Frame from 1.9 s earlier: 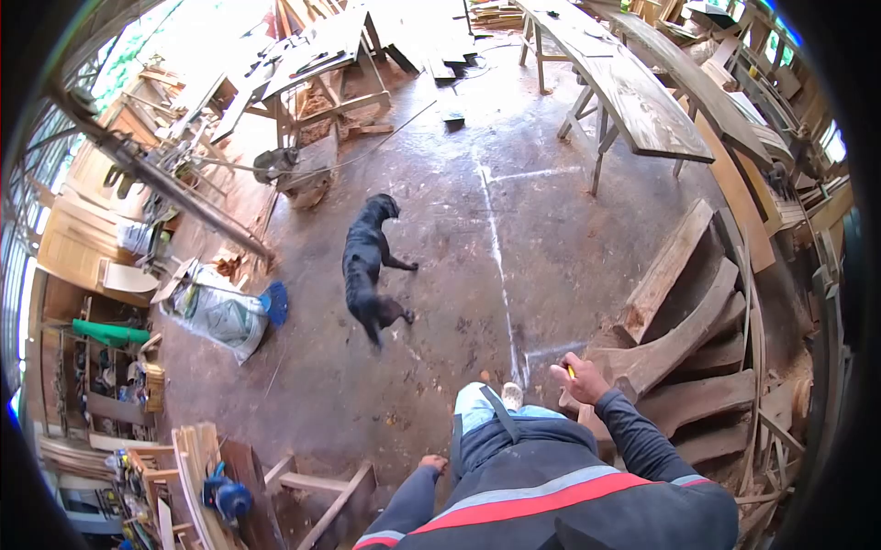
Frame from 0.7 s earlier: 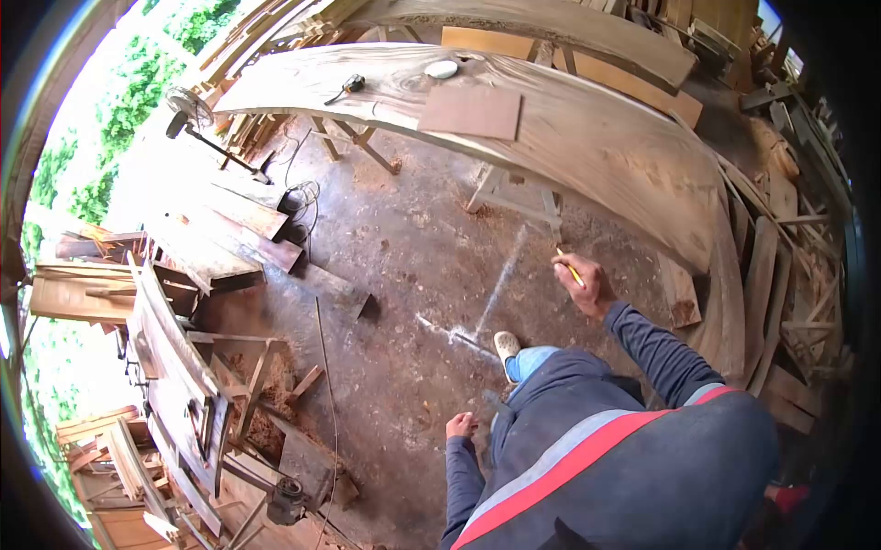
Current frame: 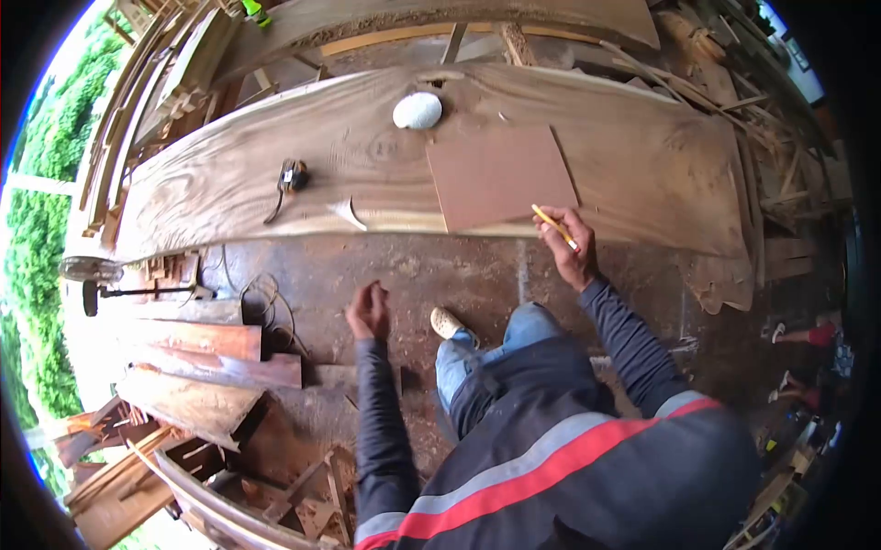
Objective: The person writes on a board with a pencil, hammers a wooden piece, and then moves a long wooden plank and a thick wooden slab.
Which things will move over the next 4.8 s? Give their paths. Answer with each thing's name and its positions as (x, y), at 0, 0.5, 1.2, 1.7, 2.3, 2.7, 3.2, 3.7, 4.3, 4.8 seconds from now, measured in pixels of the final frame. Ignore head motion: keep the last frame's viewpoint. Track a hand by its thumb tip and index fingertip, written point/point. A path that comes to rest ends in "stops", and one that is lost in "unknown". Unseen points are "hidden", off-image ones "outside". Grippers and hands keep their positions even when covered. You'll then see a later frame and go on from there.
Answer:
yellow pencil: (555, 227) (493, 160) (489, 159) (494, 161) (490, 161) (491, 165) (494, 166) (495, 165) (498, 166) (506, 156)
left hand: (376, 283)/(379, 280) (367, 180)/(357, 170) (363, 181)/(356, 169) unknown
right hand: (547, 222)/(542, 211) (477, 154)/(478, 152) (474, 154)/(475, 152) (477, 158)/(480, 156) (475, 157)/(476, 154) (477, 160)/(480, 157) (480, 159)/(483, 157) (481, 159)/(483, 156) (482, 160)/(487, 159) (489, 149)/(492, 147)

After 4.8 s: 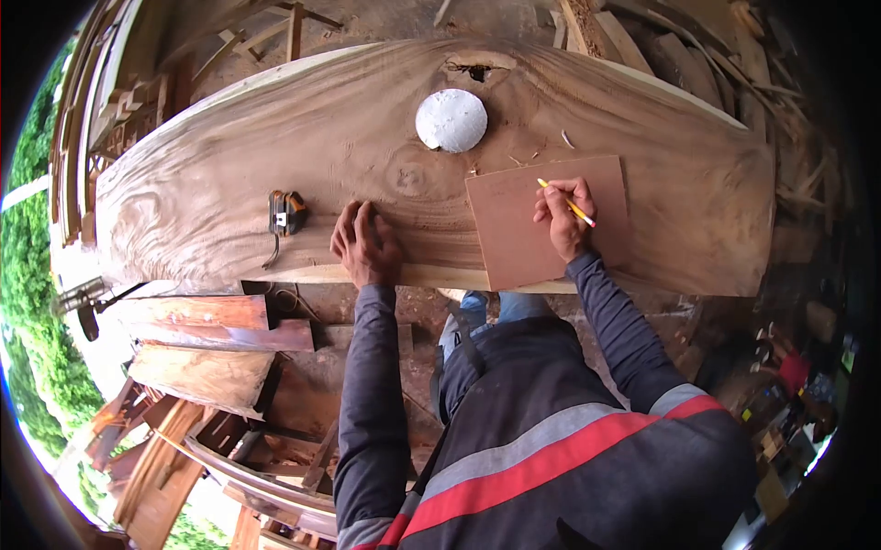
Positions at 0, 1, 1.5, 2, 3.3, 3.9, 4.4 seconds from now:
yellow pencil: (567, 202) (420, 322) hidden hidden hidden hidden hidden
orange and black claw hammer: hidden (378, 535) (378, 535) (378, 535) (360, 531) (354, 520) (358, 540)
left hand: (381, 216)/(371, 199) (394, 451)/(396, 451) (436, 385)/(442, 384) (362, 504)/(363, 501) outside (371, 517)/(379, 523) (394, 528)/(399, 530)
right hand: (548, 188)/(550, 183) (422, 324)/(395, 316) (333, 369)/(336, 363) (302, 380)/(303, 379) (362, 538)/(368, 546) (374, 538)/(366, 533) outside

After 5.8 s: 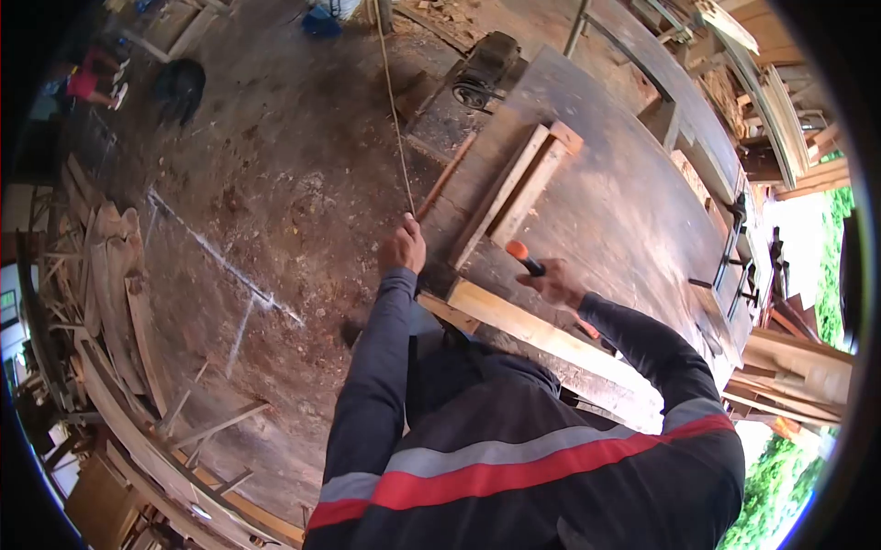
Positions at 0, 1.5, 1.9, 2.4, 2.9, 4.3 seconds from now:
orange and black claw hammer: (557, 291) (581, 246) (565, 167) (606, 232) (611, 149) (592, 333)
pinkish wooden strip with notched end: (529, 192) (529, 192) (529, 192) (544, 189) (533, 175) (389, 331)
left hand: (410, 212)/(406, 231) (503, 215)/(495, 196) (500, 231)/(486, 203) (545, 242)/(525, 213) (515, 223)/(498, 208) (391, 374)/(388, 362)
right hand: (519, 274)/(531, 278) (560, 187)/(565, 197) (556, 109)/(560, 124) (601, 199)/(599, 204) (613, 95)/(610, 108) (579, 329)/(580, 331)

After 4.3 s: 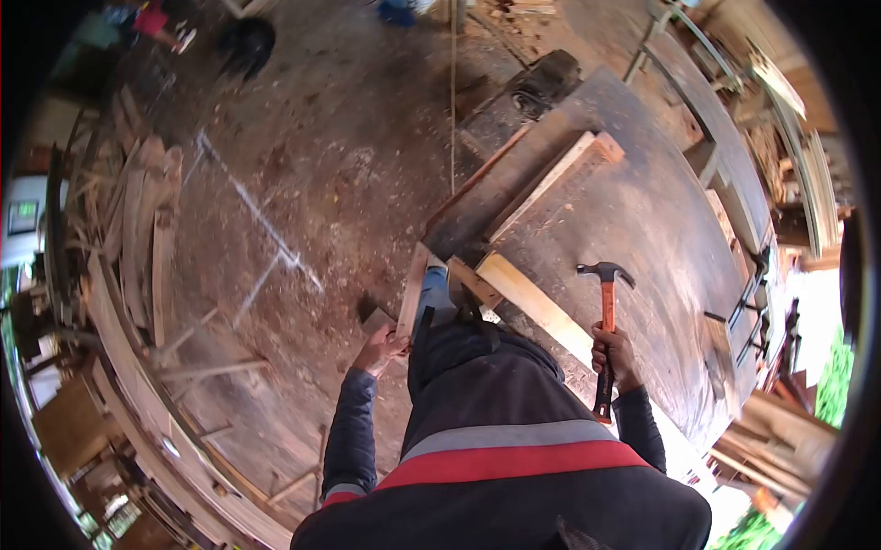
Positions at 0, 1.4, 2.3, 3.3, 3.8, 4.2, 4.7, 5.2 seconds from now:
orange and black claw hammer: (607, 330) (488, 298) (485, 283) (504, 269) (629, 317) (631, 367) (624, 348) (639, 355)
pinkish wooden strip with notched end: (412, 294) (438, 290) (426, 264) (431, 259) (566, 222) (595, 240) (610, 277) (607, 274)
left hand: (405, 334)/(404, 324) (444, 329)/(431, 327) (407, 306)/(397, 305) (406, 311)/(400, 310) (608, 265)/(599, 293) (575, 224)/(578, 213) (588, 268)/(595, 258) (587, 267)/(592, 257)
right hand: (596, 323)/(596, 326) (486, 310)/(486, 299) (486, 288)/(486, 287) (506, 269)/(503, 281) (637, 317)/(614, 321) (637, 368)/(617, 370) (635, 343)/(613, 347) (647, 354)/(627, 356)

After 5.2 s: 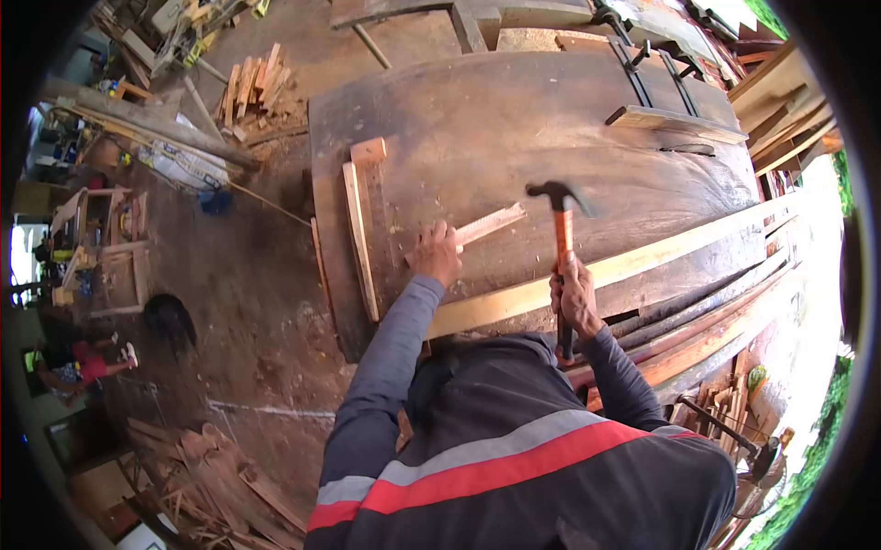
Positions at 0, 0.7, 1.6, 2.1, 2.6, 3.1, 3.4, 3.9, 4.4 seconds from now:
orange and black claw hammer: (564, 258) (545, 261) (518, 352) (542, 309) (416, 348) (372, 374) (448, 357) (519, 308) (586, 293)
long pale wooden plank: (619, 265) (619, 265) (572, 270) (551, 236) stops
left hand: (457, 245)/(451, 233) (460, 251)/(452, 229) (398, 337)/(383, 311) (360, 320)/(345, 312) (400, 433)/(393, 431) (362, 422)/(359, 419) (387, 374)/(365, 359) (413, 351)/(404, 343) (424, 344)/(402, 330)
right hand: (570, 251)/(557, 271) (545, 261)/(546, 272) (533, 355)/(525, 358) (531, 335)/(537, 320) (401, 366)/(415, 351) (351, 388)/(363, 377) (437, 359)/(444, 359) (506, 287)/(512, 294) (627, 273)/(620, 281)

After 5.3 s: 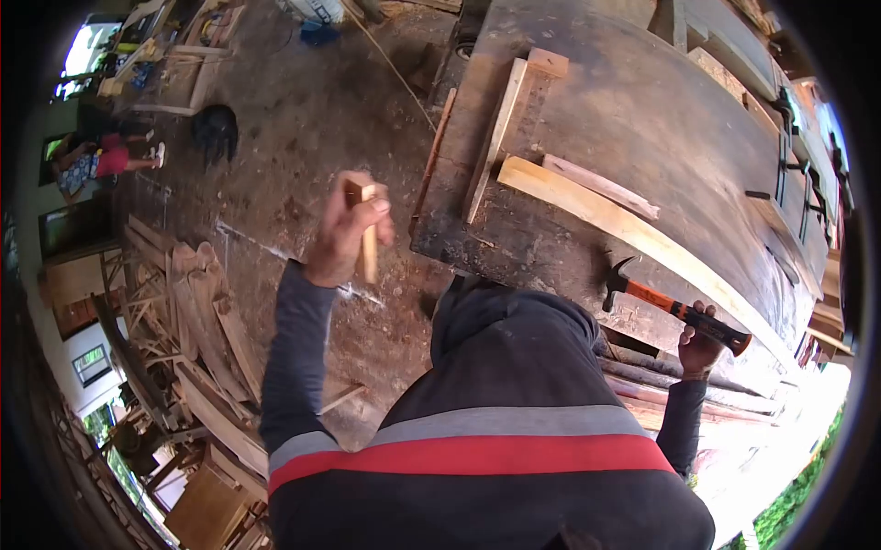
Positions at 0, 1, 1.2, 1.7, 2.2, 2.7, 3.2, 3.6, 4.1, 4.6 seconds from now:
orange and black claw hammer: (672, 307) (574, 282) (560, 268) (595, 276) (598, 281) (641, 193) (623, 109) (559, 20) (642, 129) (620, 27)
short tapered wooden piece: (365, 230) (524, 234) (512, 235) (528, 236) stops
left hand: (379, 197)/(376, 187) (501, 243)/(499, 218) (501, 240)/(501, 222) (503, 247)/(502, 228) (565, 289)/(560, 234) (564, 161)/(561, 163) (408, 140)/(407, 134) (342, 178)/(342, 180) (405, 166)/(402, 163) (387, 148)/(389, 147)
right hand: (717, 317)/(712, 308) (570, 297)/(574, 279) (562, 282)/(565, 271) (593, 285)/(594, 274) (602, 305)/(599, 289) (718, 204)/(637, 171) (594, 77)/(612, 96) outside/(543, 2) (608, 109)/(622, 119) (601, 13)/(604, 18)

